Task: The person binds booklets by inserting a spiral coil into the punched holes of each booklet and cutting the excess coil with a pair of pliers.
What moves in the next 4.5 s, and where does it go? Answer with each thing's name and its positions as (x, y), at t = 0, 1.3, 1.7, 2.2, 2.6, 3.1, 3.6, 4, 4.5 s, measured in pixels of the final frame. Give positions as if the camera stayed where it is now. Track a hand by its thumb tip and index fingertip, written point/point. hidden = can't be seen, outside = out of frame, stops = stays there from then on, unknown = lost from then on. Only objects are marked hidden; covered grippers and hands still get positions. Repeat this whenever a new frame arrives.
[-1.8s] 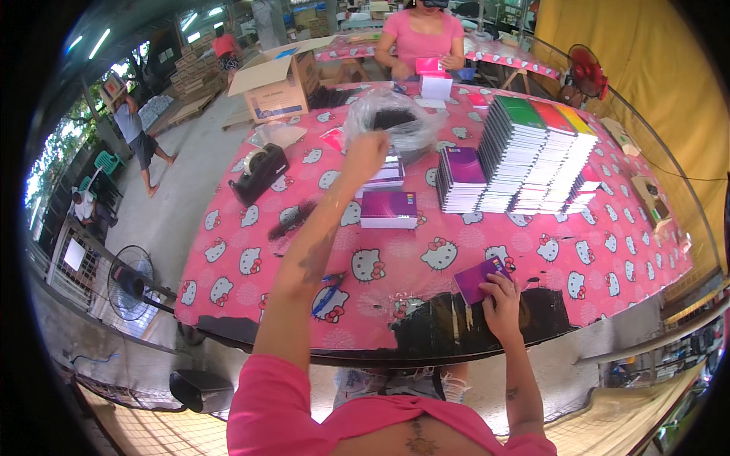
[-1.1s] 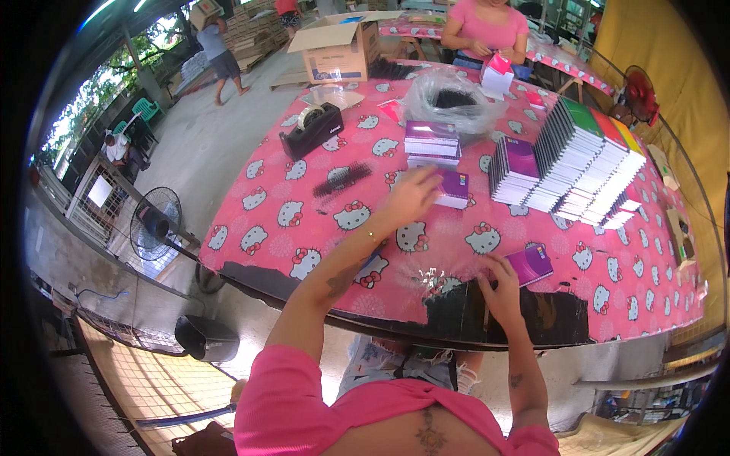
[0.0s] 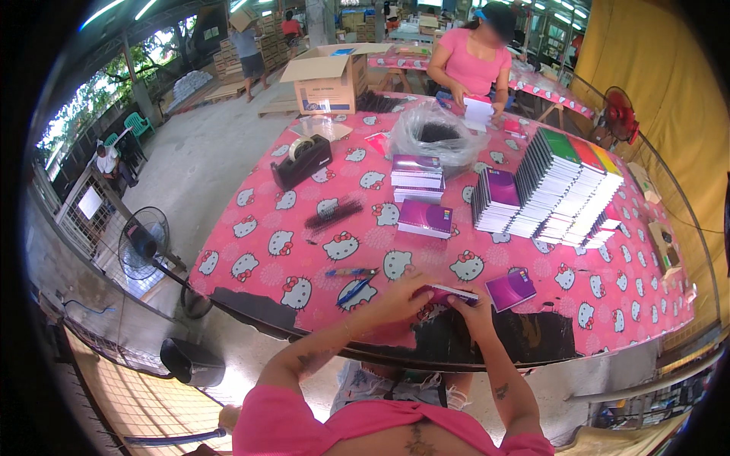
purple spiral booklet: (511, 290) (511, 290) (497, 275) stops
purple spiral booklet: (449, 296) (441, 307) (440, 310) (439, 310) (441, 309) (436, 307) (433, 308) (435, 311) (436, 315)
thin black spiral coil: hidden hidden hidden hidden hidden (399, 292) (401, 292) (416, 297) (429, 296)
left hand: (419, 284)/(425, 273) (418, 311)/(433, 295) (415, 306)/(428, 295) (417, 308)/(430, 296) (408, 294)/(416, 275) (395, 301)/(398, 287) (399, 299)/(403, 284) (419, 309)/(418, 293) (420, 309)/(424, 283)
right hand: (448, 299)/(451, 289) (443, 313)/(441, 300) (501, 285)/(501, 272) (471, 299)/(476, 275) (444, 313)/(444, 303) (442, 313)/(440, 300) (440, 315)/(439, 304) (446, 319)/(444, 308) (444, 319)/(446, 307)

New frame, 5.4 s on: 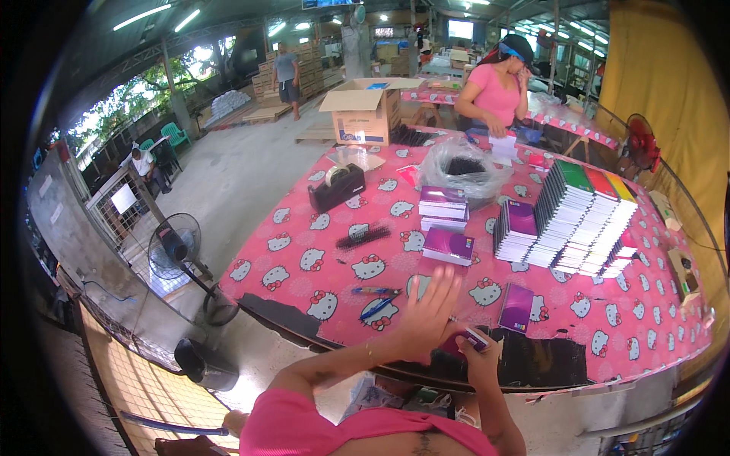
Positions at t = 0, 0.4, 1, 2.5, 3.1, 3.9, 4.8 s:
blue-handled pliers: (379, 301) (379, 301) (379, 301) (379, 301) (379, 301) (379, 301) (426, 333)
left hand: (463, 335)/(457, 291) (467, 358)/(467, 316) (454, 339)/(462, 325) (464, 332)/(465, 324) (466, 336)/(471, 325) (461, 339)/(467, 329) (431, 315)/(433, 329)
right hand: (463, 337)/(462, 327) (465, 336)/(463, 328) (459, 339)/(457, 333) (455, 338)/(455, 324) (476, 339)/(476, 326) (476, 336)/(481, 329) (466, 362)/(465, 346)

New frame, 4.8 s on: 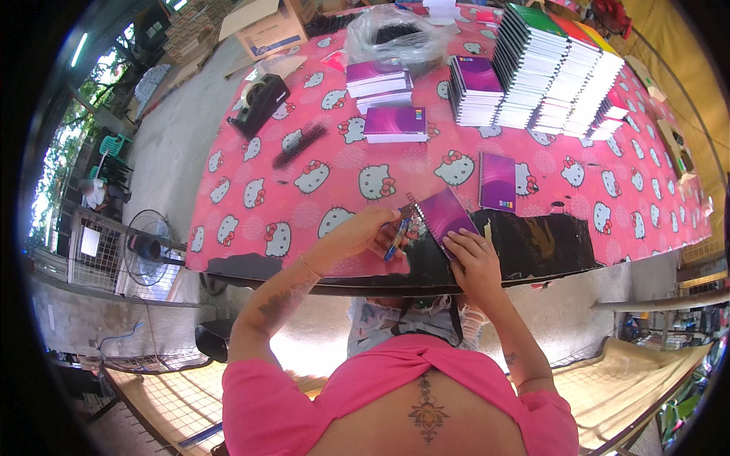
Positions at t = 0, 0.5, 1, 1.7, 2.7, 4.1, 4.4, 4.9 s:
purple spiral booklet: (448, 222) (450, 222) (449, 222) (504, 172) (497, 179) stops
purple spiral booklet: (396, 121) (396, 121) (396, 121) (396, 121) (451, 227) (450, 228) (453, 228) (452, 234)
blue-handled pliers: (398, 235) (400, 230) (397, 233) (362, 226) stops
thin black spiral coil: (424, 223) (429, 224) (428, 225) (487, 173) (479, 177) stops
thin black spiral coil: hidden hidden hidden hidden hidden (406, 210) (416, 213) (431, 210)
left hand: (398, 212)/(406, 227) (399, 212)/(408, 227) (399, 213)/(403, 229) (391, 155)/(394, 138) (319, 143)/(316, 139) (408, 209)/(406, 206) (424, 222)/(423, 208) (433, 232)/(423, 193)
right hand: (455, 259)/(448, 239) (457, 259)/(447, 239) (456, 259)/(448, 239) (491, 206)/(496, 181) (465, 232)/(463, 218) (460, 235)/(454, 222) stops

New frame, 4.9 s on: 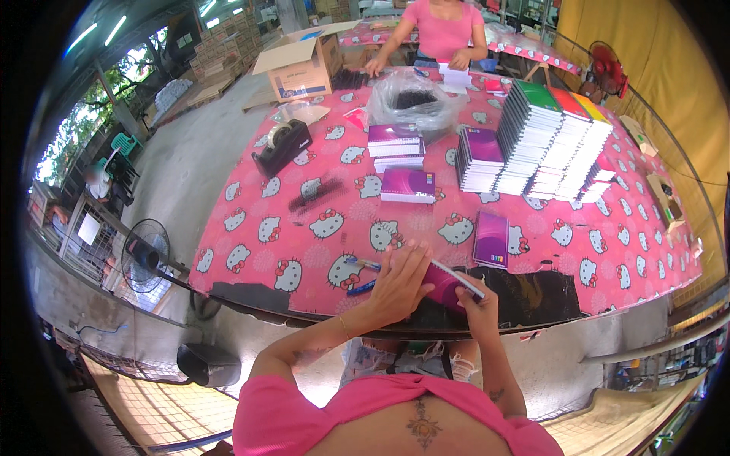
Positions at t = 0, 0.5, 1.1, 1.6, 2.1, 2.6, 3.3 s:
purple spiral booklet: (451, 286) (456, 285) (461, 287) (455, 276) (443, 282) (460, 291) (465, 292)
thin black spiral coil: (435, 263) (447, 262) (463, 277) (456, 268) (434, 269) hidden hidden
left hand: (434, 282)/(429, 248) (441, 298)/(436, 255) (457, 297)/(451, 249) (456, 320)/(457, 277) (457, 320)/(458, 274) (460, 291)/(465, 275) (460, 295)/(463, 285)
right hand: (455, 290)/(456, 277) (462, 288)/(461, 274) (459, 287)/(457, 273) (460, 289)/(459, 273) (451, 292)/(451, 272) (454, 299)/(456, 280) (472, 292)/(477, 286)

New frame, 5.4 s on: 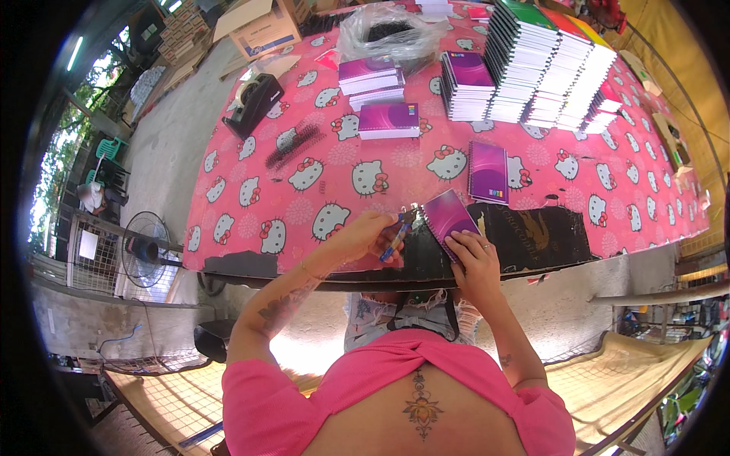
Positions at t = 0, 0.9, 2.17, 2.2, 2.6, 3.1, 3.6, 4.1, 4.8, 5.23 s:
purple spiral booklet: (488, 172) (488, 172) (461, 140) (460, 139) (485, 157) (496, 173) stops
purple spiral booklet: hidden (488, 188) (555, 174) (545, 173) (489, 176) hidden hidden hidden hidden hidden
purple spiral booklet: (389, 117) (389, 117) (389, 117) (389, 117) (389, 117) (389, 117) (396, 120) (452, 205) (444, 214) (444, 216)
blue-handled pliers: (398, 235) (379, 233) stops
thin black spiral coil: hidden (500, 205) (571, 183) (563, 182) hidden hidden hidden hidden hidden hidden
left hand: (397, 216)/(402, 231) (326, 194)/(328, 184) (458, 140)/(448, 139) (457, 136)/(447, 135) (464, 154)/(456, 158) (438, 42)/(434, 40) (394, 121)/(392, 108) (420, 178)/(426, 170) (395, 204)/(401, 191) (402, 202)/(405, 188)

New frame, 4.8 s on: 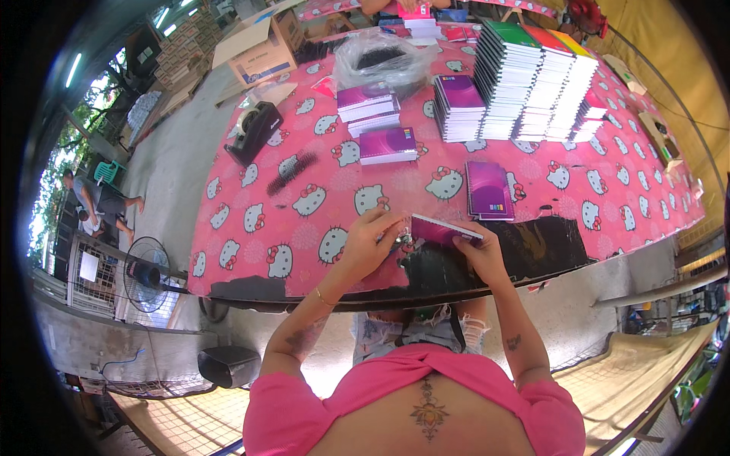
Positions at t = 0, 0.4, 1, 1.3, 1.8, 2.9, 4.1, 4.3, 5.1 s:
purple spiral booklet: (444, 233) (444, 235) (459, 249) (463, 253) (463, 262) (476, 252) (461, 236) (451, 244) (452, 245)
blue-handled pliers: (383, 254) (383, 254) (383, 254) (383, 254) (383, 254) (383, 254) (383, 254) (363, 227) (403, 249)
thin black spiral coil: (401, 221) (405, 220) (451, 233) (457, 236) (460, 250) hidden (443, 237) (430, 246) (434, 253)
left hand: (397, 225)/(402, 213) (404, 223)/(406, 209) (440, 245)/(435, 215) (445, 245)/(427, 197) (451, 262)/(441, 212) (468, 257)/(471, 230) (401, 249)/(401, 218) (373, 243)/(371, 224) (409, 232)/(410, 246)
right hand: (455, 239)/(452, 225) (454, 239)/(451, 227) (463, 255)/(462, 237) (465, 256)/(463, 238) (460, 262)/(454, 243) (459, 257)/(459, 239) (467, 270)/(462, 249) (456, 280)/(448, 262) (458, 281)/(450, 264)

